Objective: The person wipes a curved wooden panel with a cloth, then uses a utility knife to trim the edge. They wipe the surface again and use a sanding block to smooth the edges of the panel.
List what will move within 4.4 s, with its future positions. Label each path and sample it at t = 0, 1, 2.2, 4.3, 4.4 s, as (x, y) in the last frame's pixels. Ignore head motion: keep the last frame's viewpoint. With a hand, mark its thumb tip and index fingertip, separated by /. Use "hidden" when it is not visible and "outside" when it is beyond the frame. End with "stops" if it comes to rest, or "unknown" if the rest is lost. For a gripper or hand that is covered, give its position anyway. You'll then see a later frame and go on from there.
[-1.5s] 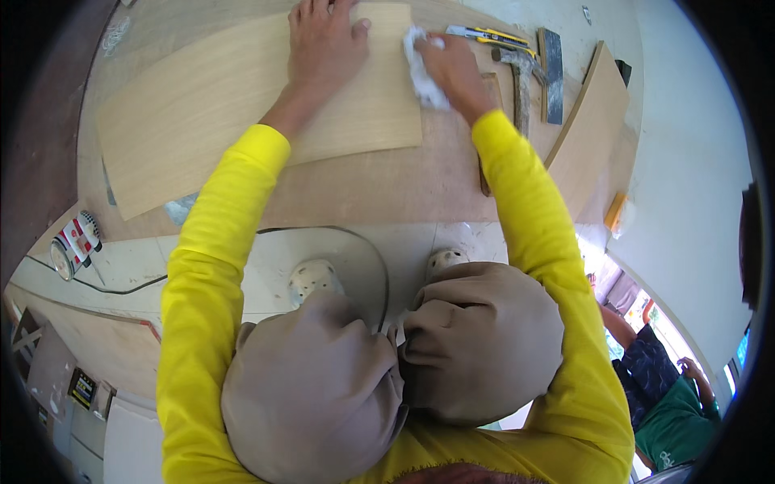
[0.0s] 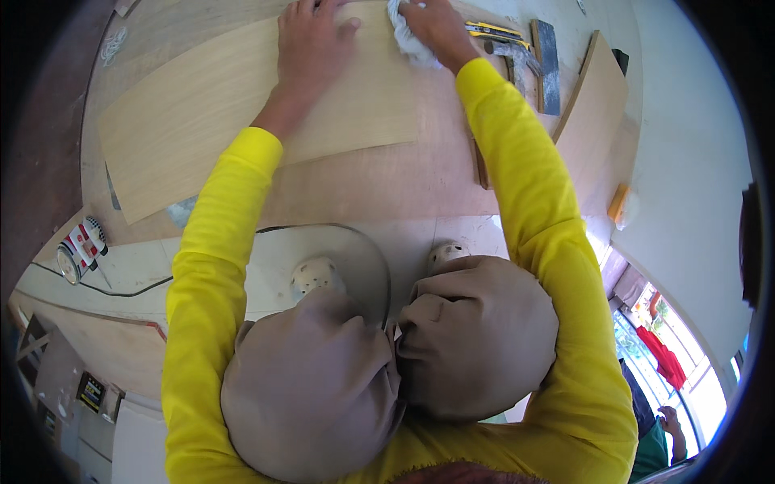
white cloth: (409, 36) (411, 130) (406, 98) (405, 93) (407, 102)
right hand: (401, 14)/(412, 18) (408, 107)/(420, 103) (403, 63)/(417, 70) (406, 69)/(413, 68) (406, 74)/(413, 73)

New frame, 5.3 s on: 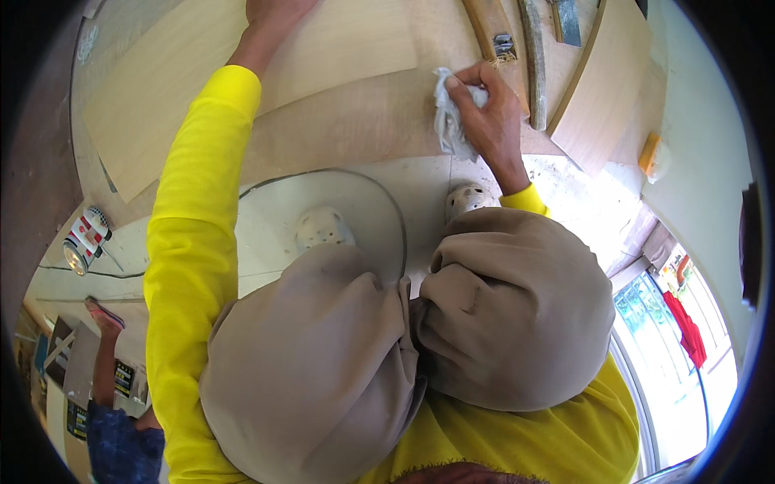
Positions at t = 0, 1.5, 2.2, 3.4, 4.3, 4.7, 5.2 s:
white cloth: (451, 115) (470, 138) (472, 149) stops
wooden hand plane: (500, 42) (500, 42) (493, 52) outside (392, 5) (400, 23) (518, 22)
left hand: outside (389, 19)/outside outside outside outside outside (454, 130)/(466, 92)
right hand: (442, 82)/(454, 82) (470, 120)/(481, 115) (478, 60)/(507, 40) outside outside (399, 61)/(427, 9) (496, 41)/(530, 27)

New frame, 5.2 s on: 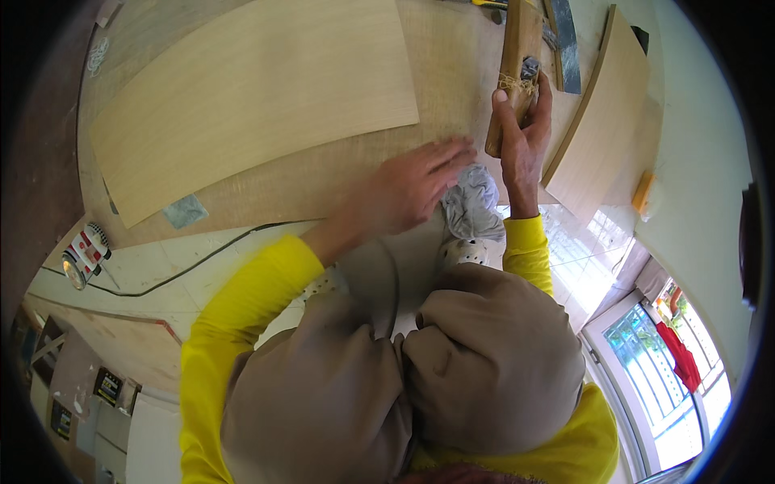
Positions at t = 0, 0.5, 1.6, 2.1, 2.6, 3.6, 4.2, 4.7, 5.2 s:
wooden hand plane: (519, 73) (511, 81) (486, 95) (502, 112) (511, 106) stops
claw hammer: (547, 39) (547, 39) (547, 39) (547, 39) (544, 112) (474, 172) (464, 167) (462, 168) (535, 171)
left hand: (450, 184)/(464, 145) (410, 134)/(426, 97) (417, 121)/(418, 101) (403, 126)/(406, 84) (403, 119)/(395, 92) (401, 117)/(395, 91) (401, 118)/(396, 92) (402, 118)/(393, 90) (411, 119)/(397, 83)
right hand: (496, 94)/(531, 75) (483, 100)/(523, 75) (456, 124)/(497, 86) (476, 137)/(515, 107) (536, 87)/(541, 80) (463, 182)/(462, 169) (458, 176)/(456, 168) (460, 172)/(455, 171) (533, 157)/(522, 155)

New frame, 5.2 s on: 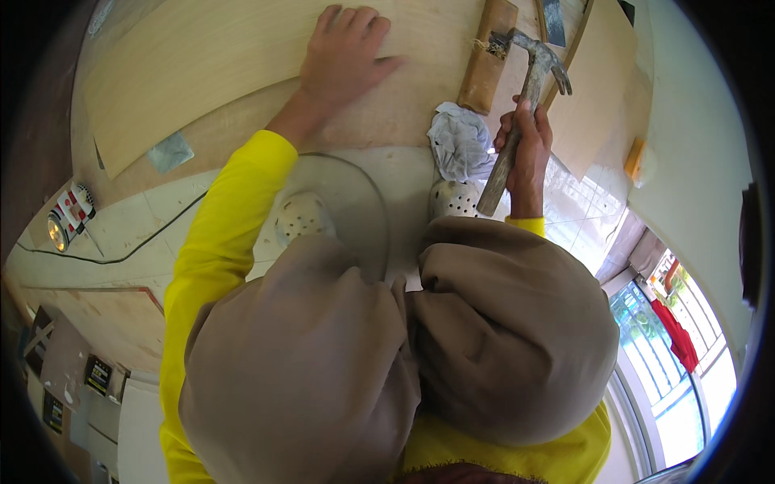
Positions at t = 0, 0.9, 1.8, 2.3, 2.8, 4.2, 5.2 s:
light wooden panel: (230, 36) (230, 40) (208, 40) (180, 19) (179, 17) (174, 26) (181, 23)
left hand: (398, 60)/(386, 26) (135, 120)/(111, 135) (86, 171)/(84, 166) unknown
right hand: (521, 98)/(510, 99) (403, 46)/(410, 20) (397, 63)/(410, 15) outside outside outside outside

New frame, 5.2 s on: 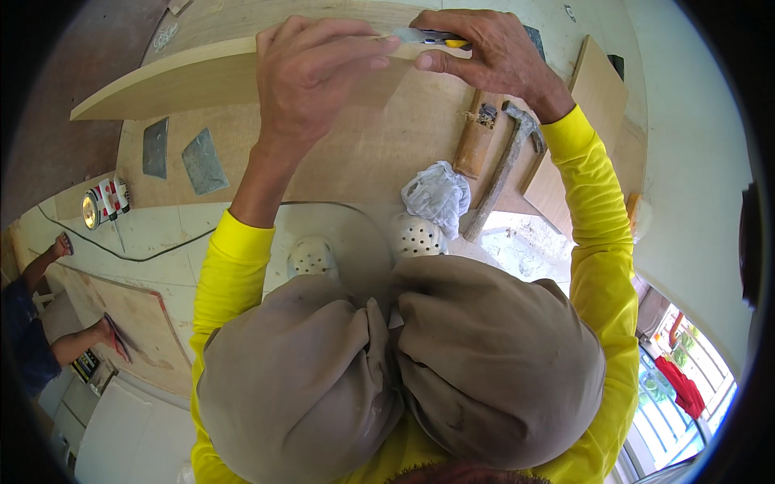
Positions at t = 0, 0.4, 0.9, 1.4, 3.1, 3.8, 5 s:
yellow utility knife: (448, 40) (448, 41) (445, 35) (443, 35) (489, 74) (484, 72) (476, 71)
left hand: (373, 62)/(389, 46) (371, 59)/(386, 47) (376, 56)/(387, 41) (372, 57)/(387, 43) (413, 86)/(370, 47) (422, 78)/(374, 42) (419, 81)/(377, 47)
right hand: (416, 70)/(424, 36) (416, 68)/(429, 40) (415, 64)/(430, 32) (413, 65)/(436, 34) (448, 78)/(463, 61) (449, 70)/(446, 59) (454, 72)/(441, 62)

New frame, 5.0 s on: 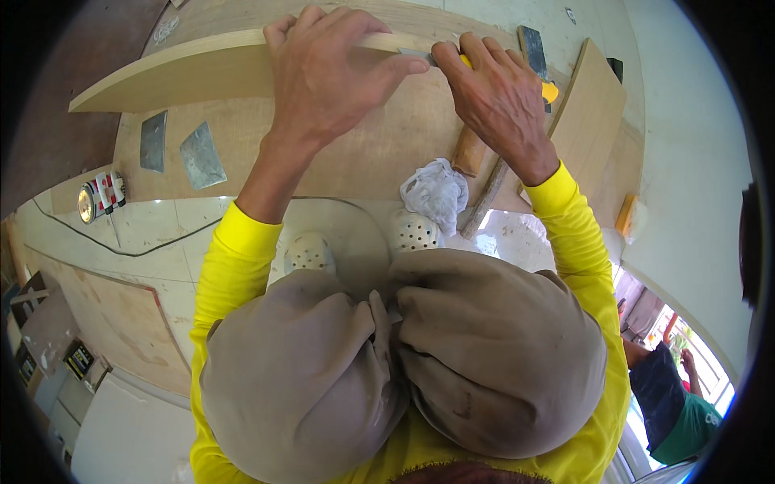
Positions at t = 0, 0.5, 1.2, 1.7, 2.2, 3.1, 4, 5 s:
light wooden panel: (242, 67) (246, 62) (240, 63) (239, 64) (240, 65) (240, 60) (244, 102) (246, 118)
yellow utility knife: (480, 67) (478, 61) (476, 62) (474, 61) (471, 59) (482, 26) (518, 60) (518, 60)
left hand: (422, 74)/(382, 39) (418, 66)/(382, 35) (419, 67)/(383, 35) (419, 67)/(383, 35) (415, 65)/(381, 35) (409, 53)/(389, 31) (371, 124)/(362, 93) (361, 150)/(355, 125)
right hand: (457, 67)/(445, 56) (455, 59)/(446, 52) (451, 61)/(442, 51) (452, 62)/(442, 53) (448, 59)/(439, 50) (457, 30)/(470, 22) (445, 80)/(440, 60) (390, 154)/(391, 131)

